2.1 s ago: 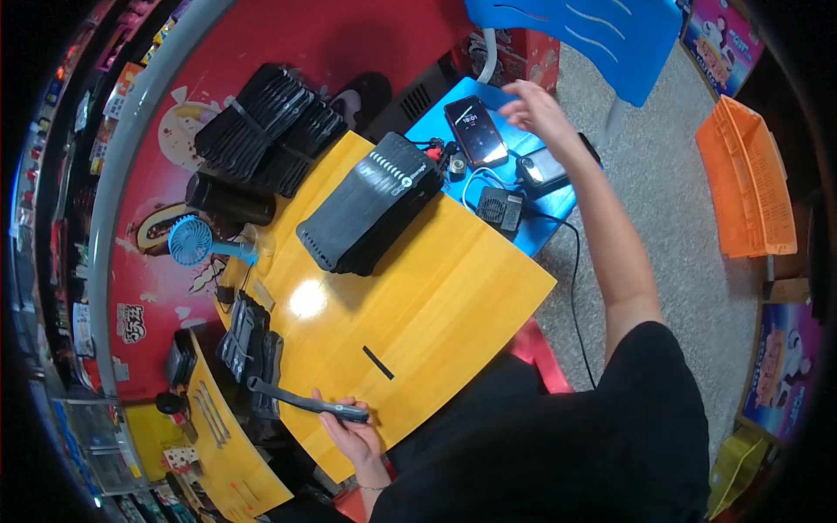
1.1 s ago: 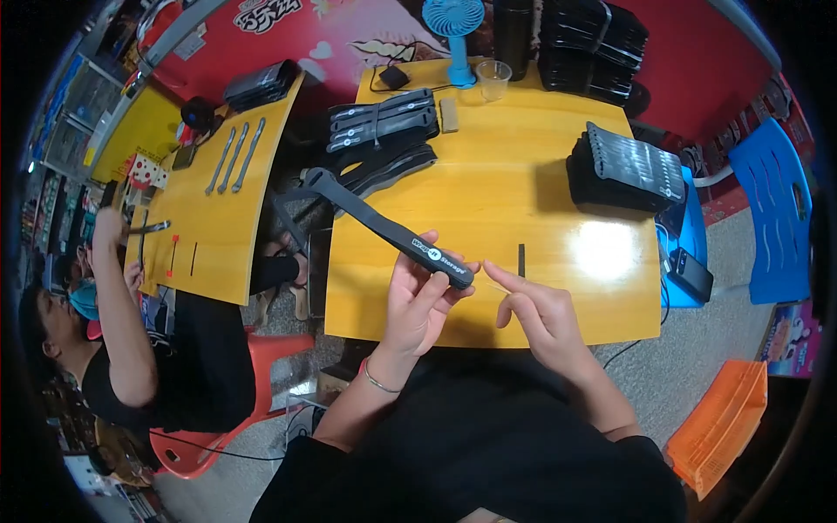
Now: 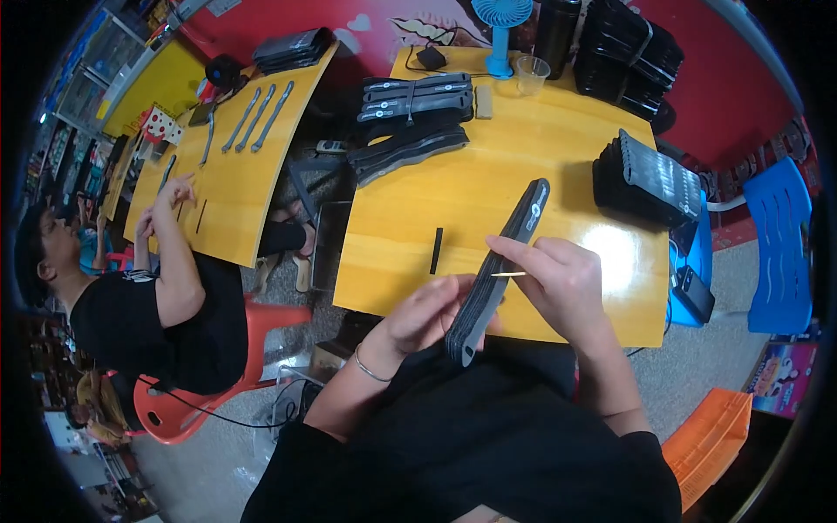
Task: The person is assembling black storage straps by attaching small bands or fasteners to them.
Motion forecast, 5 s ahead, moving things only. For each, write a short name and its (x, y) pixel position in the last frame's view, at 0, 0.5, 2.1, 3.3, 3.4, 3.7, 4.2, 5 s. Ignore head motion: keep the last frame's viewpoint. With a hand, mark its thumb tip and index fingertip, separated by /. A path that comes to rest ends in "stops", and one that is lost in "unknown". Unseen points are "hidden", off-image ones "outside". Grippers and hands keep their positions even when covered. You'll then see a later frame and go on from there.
stack of black straps: (498, 268) (475, 243) (391, 234) (401, 234) (399, 234) (409, 245) (405, 230) (436, 204)
thin wooden pick: (510, 275) (545, 274) (491, 283) (499, 288) (499, 287) (500, 284) (501, 279) (497, 276)
left hand: (463, 277)/(498, 282) (489, 314)/(507, 276) (469, 265)/(443, 233) (478, 269)/(455, 243) (478, 270)/(455, 244) (480, 269)/(462, 246) (483, 266)/(462, 240) (495, 272)/(473, 224)
right hand: (519, 264)/(502, 236) (537, 272)/(527, 219) (514, 300)/(498, 264) (510, 294)/(490, 269) (508, 294)/(491, 269) (508, 284)/(494, 262) (504, 283)/(494, 259) (509, 280)/(502, 260)

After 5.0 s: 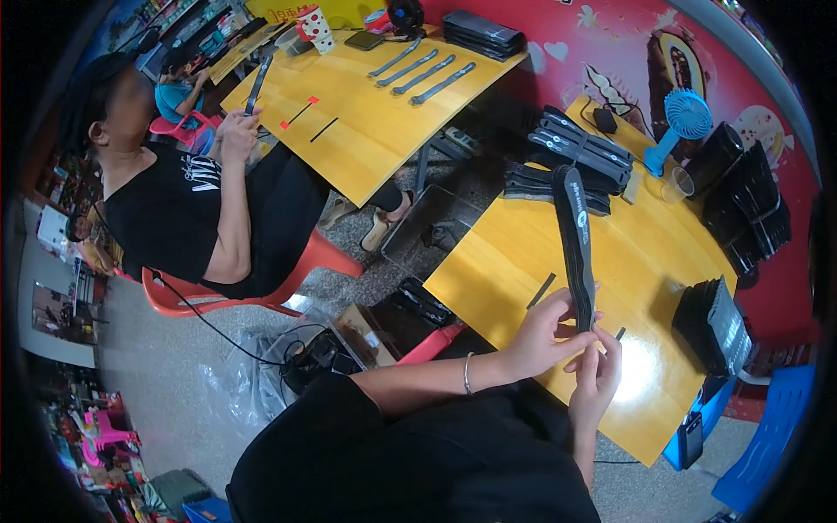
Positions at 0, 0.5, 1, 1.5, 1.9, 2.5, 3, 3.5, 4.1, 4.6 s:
stack of black straps: (577, 251) (546, 253) (560, 246) (582, 258) (580, 265) (585, 344) (489, 308) (518, 245) (547, 242) (532, 246)
thin wooden pick: (587, 336) (586, 333) (590, 338) (594, 343) (589, 356) hidden hidden hidden hidden (581, 334)
black strap with white logo: hidden hidden hidden hidden hidden (609, 365) (650, 301) (669, 271) (680, 285) (680, 285)
left hand: (591, 333)/(597, 285) (575, 328)/(590, 279) (576, 332)/(587, 288) (579, 342)/(594, 302) (571, 349)/(593, 323) (539, 393)/(560, 385) (455, 307)/(453, 322) (503, 277)/(526, 274) (574, 305)/(575, 272) (577, 314)/(571, 275)
right hand: (593, 345)/(596, 325) (587, 337)/(587, 321) (573, 339)/(589, 326) (584, 340)/(587, 342) (583, 348)/(595, 344) (639, 346)/(626, 345) (740, 293)/(739, 289) (652, 305)/(655, 311) (607, 347)/(614, 318) (580, 343)/(595, 322)

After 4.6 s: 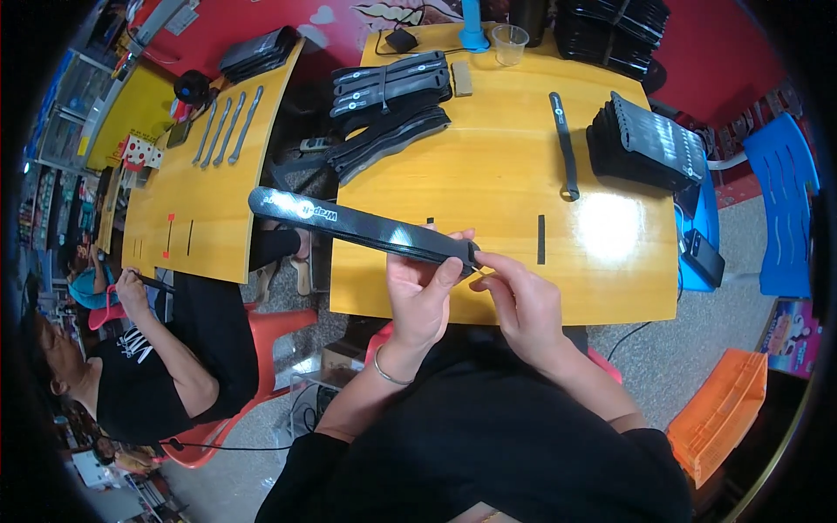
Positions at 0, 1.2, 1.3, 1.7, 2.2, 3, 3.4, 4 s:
stack of black straps: (366, 230) (392, 190) (395, 184) (420, 189) (420, 195) (458, 237) (415, 288) (344, 235)
thin wooden pick: (481, 272) (466, 261) (465, 256) (459, 276) (488, 272) hidden hidden hidden
black strap with white logo: hidden hidden hidden hidden hidden hidden (508, 194) (521, 116)
left hand: (459, 258)/(431, 224) (458, 255)/(452, 215) (468, 258)/(456, 212) (465, 277)/(465, 233) (463, 287)/(473, 248) (459, 299)/(478, 292) (387, 330)/(395, 331) (337, 278)/(370, 278)
right hand: (490, 280)/(486, 252) (482, 267)/(480, 250) (483, 263)/(480, 250) (481, 273)/(477, 270) (493, 284)/(491, 266) (483, 275)/(474, 275) (563, 133)/(559, 137) (547, 148)/(545, 144)

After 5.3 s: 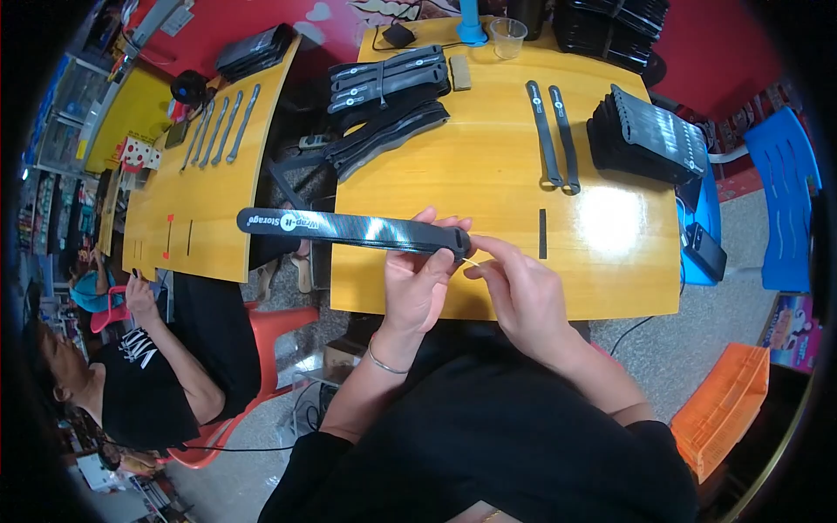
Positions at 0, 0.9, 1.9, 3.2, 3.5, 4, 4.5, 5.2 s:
stack of black straps: (360, 231) (374, 312) (353, 243) (391, 329) (378, 320) (373, 293) (384, 211) (452, 189)
thin wooden pick: (471, 261) (468, 261) (471, 258) (467, 257) (474, 263) (465, 252) (456, 258) (487, 252)
left hand: (451, 252)/(435, 206) (467, 257)/(443, 233) (458, 256)/(444, 219) (470, 266)/(453, 248) (468, 264)/(447, 245) (469, 266)/(451, 238) (454, 253)/(451, 212) (471, 268)/(474, 257)
right hand: (490, 266)/(483, 235) (485, 263)/(486, 226) (483, 265)/(475, 244) (478, 263)/(484, 253) (485, 267)/(483, 241) (486, 260)/(481, 236) (485, 260)/(475, 253) (517, 235)/(502, 231)

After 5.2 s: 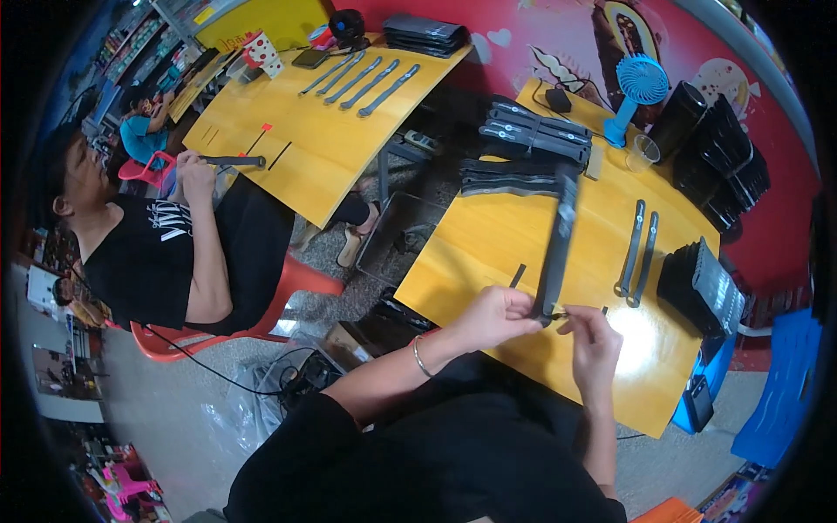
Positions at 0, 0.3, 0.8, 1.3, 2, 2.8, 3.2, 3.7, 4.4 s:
stack of black straps: (557, 251) (575, 290) (572, 261) (455, 320) (467, 237) (508, 227) (486, 239) (476, 252) (484, 339)
black strap with white logo: hidden hidden hidden (598, 304) (613, 236) stops
left hand: (539, 321)/(544, 314) (534, 348)/(558, 318) (547, 289)/(558, 289) (424, 316)/(434, 332) (451, 274)/(475, 277) (535, 283)/(547, 255) (548, 294)/(552, 256) (549, 302)/(550, 262) (559, 312)/(559, 289)
right hand: (589, 314)/(581, 305) (581, 335)/(573, 323) (558, 342)/(583, 308) (679, 279)/(675, 272) (613, 269)/(611, 261) (615, 282)/(615, 264) (562, 326)/(572, 292) (562, 327)/(568, 297) (562, 312)/(565, 286)

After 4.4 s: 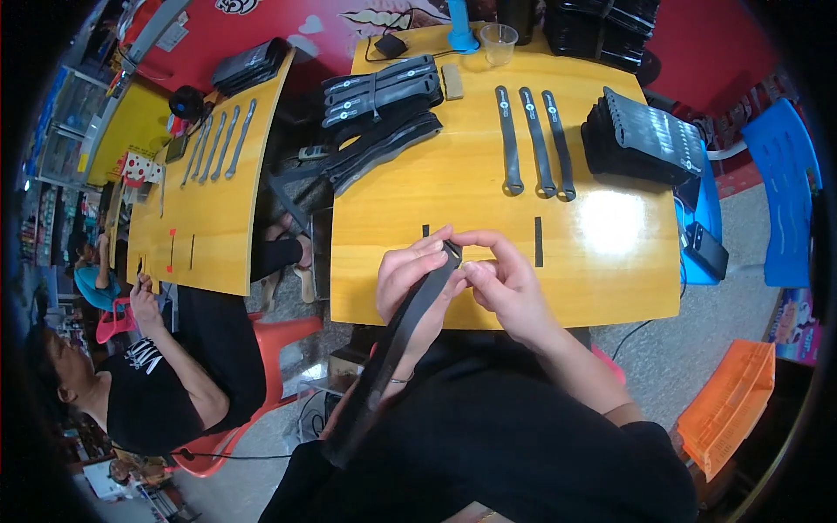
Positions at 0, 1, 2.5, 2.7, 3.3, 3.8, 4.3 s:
stack of black straps: (395, 340) (352, 227) (493, 241) (445, 219) (383, 310) (329, 262) (347, 225)
thin wooden pick: hidden hidden hidden (479, 290) (638, 98) (541, 148) (483, 181)
black strap with white logo: hidden hidden (477, 282) (485, 261) (507, 197) (470, 55) (471, 135)
left hand: (465, 269)/(444, 250) (458, 248)/(427, 201) (462, 314)/(474, 290) (468, 304)/(482, 276) (359, 337)/(362, 345) (326, 294)/(346, 309) (366, 256)/(391, 246)
right hand: (471, 266)/(460, 237) (477, 250)/(464, 235) (491, 259)/(488, 256) (473, 284)/(470, 279) (619, 91)/(601, 89) (496, 60)/(497, 55) (492, 184)/(488, 173)

